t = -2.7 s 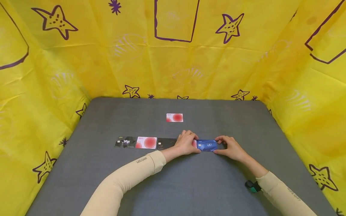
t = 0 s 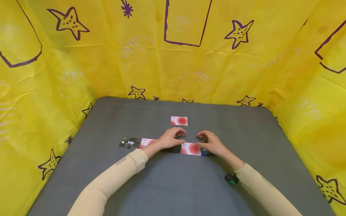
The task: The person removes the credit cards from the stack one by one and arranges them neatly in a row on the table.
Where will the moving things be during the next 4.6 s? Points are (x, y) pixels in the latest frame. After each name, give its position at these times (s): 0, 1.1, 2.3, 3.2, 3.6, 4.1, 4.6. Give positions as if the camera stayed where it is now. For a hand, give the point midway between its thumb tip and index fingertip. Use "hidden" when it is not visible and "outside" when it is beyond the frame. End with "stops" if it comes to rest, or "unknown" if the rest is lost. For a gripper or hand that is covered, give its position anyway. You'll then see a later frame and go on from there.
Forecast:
left hand: (183, 138) (172, 131) (171, 122) stops
right hand: (196, 141) (185, 131) (185, 123) stops

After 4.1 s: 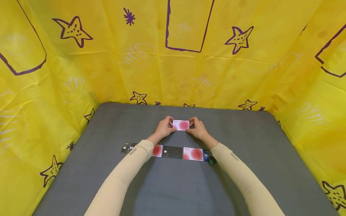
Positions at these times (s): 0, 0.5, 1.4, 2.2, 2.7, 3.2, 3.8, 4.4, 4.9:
red and white credit card: (181, 125) (182, 126) (184, 131) (186, 138) (189, 144) (192, 148) (195, 152) (198, 154) (207, 153)
left hand: (173, 125) (173, 126) (174, 131) (176, 139) (179, 145) (181, 149) (184, 153) (188, 155) (197, 154)
right hand: (186, 126) (186, 127) (189, 132) (192, 140) (195, 146) (198, 151) (201, 154) (205, 156) (214, 156)

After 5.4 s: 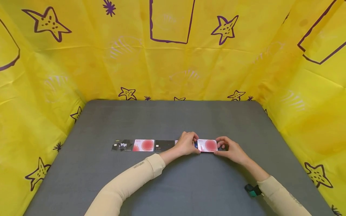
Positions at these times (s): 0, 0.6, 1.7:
red and white credit card: (208, 145) (218, 145) (226, 145)
left hand: (198, 147) (209, 147) (217, 147)
right hand: (214, 148) (225, 148) (233, 147)

